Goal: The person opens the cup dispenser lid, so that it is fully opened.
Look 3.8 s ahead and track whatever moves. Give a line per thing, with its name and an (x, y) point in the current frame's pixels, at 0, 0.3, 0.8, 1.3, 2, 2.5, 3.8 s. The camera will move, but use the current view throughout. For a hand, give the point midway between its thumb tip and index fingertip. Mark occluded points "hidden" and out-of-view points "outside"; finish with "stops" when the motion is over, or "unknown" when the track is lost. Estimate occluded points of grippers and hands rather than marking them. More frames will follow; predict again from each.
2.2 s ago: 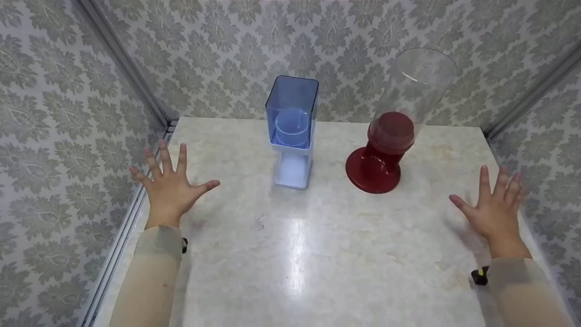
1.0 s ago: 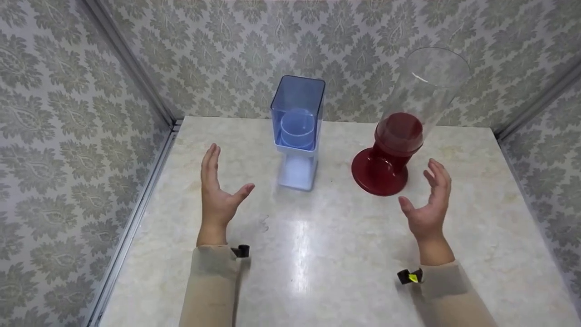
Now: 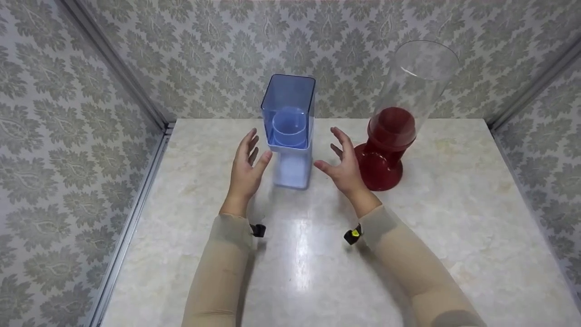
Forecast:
translucent blue square dispenser lid: (289, 110) (289, 110) (288, 109) (289, 114) (294, 131) (297, 137) (310, 140)
light blue cup dispenser base: (290, 153) (290, 153) (291, 152) (292, 156) (296, 173) (298, 180) (310, 183)
left hand: (258, 138) (267, 136) (274, 137) (274, 142) (279, 158) (281, 165) (286, 169)
right hand: (320, 142) (310, 134) (297, 127) (300, 131) (305, 147) (308, 154) (331, 148)

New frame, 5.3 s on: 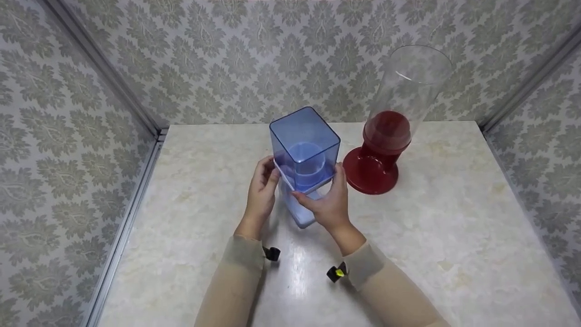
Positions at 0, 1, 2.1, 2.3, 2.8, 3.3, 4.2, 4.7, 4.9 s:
translucent blue square dispenser lid: (305, 147) (299, 155) (295, 162) (295, 163) (297, 163) (297, 163) (299, 161) (314, 137) (321, 121)
light blue cup dispenser base: (305, 191) (302, 197) (298, 202) (298, 203) (300, 204) (300, 204) (300, 204) (299, 199) (299, 198)
left hand: (273, 162) (277, 184) (284, 181) stops
right hand: (304, 173) (310, 171) (306, 155) (301, 155) (302, 155) (302, 155) (305, 153) (319, 132) (325, 117)

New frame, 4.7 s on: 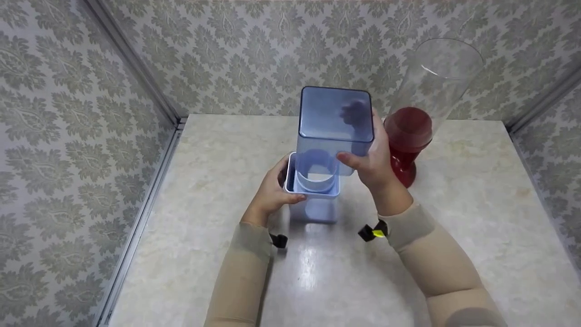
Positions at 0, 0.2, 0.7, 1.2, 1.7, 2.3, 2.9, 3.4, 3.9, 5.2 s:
translucent blue square dispenser lid: (333, 130) (341, 115) (340, 102) (329, 115) (321, 127) (318, 132) stops
left hand: (298, 172) (299, 172) (299, 173) (299, 172) (299, 172) (298, 172) (298, 172) (297, 172) (292, 174) (287, 183)
right hand: (338, 125) (345, 111) (348, 93) (336, 110) (326, 124) (326, 130) (328, 133) stops

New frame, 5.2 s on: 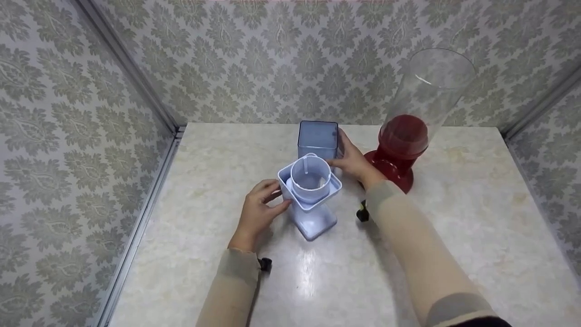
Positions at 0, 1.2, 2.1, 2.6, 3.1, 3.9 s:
left hand: (285, 191) (285, 177) (267, 168) (284, 162) (385, 154) (387, 134)
right hand: (326, 144) (325, 144) (334, 152) (393, 159) (441, 127) (409, 134)

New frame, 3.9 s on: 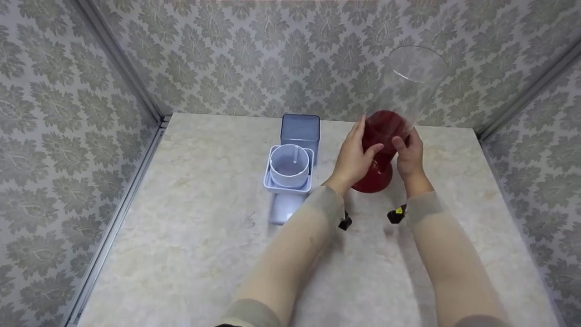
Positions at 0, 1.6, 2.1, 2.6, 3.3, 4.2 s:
clear cylindrical dispenser lid: (406, 96) (413, 140) (415, 149) (414, 150) (419, 151) (422, 154)
red cup dispenser base: (381, 153) (384, 191) (380, 198) (380, 198) (381, 201) (381, 203)
left hand: (368, 127) (369, 178) (371, 178) (371, 179) (375, 183) (370, 184)

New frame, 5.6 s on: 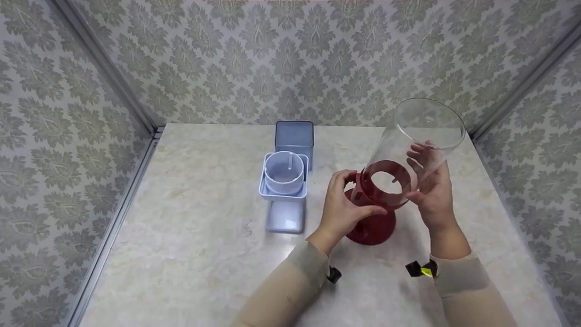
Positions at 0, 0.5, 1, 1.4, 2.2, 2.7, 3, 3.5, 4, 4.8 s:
clear cylindrical dispenser lid: (413, 150) (414, 149) (415, 149) (414, 149) (412, 147) (416, 145) (416, 146) (416, 145) (416, 144) (429, 126)
left hand: (368, 189) (360, 180) stops
right hand: (409, 164) (405, 160) (404, 162) (404, 162) (403, 160) (407, 157) (404, 154) (413, 145) (409, 143) (420, 125)

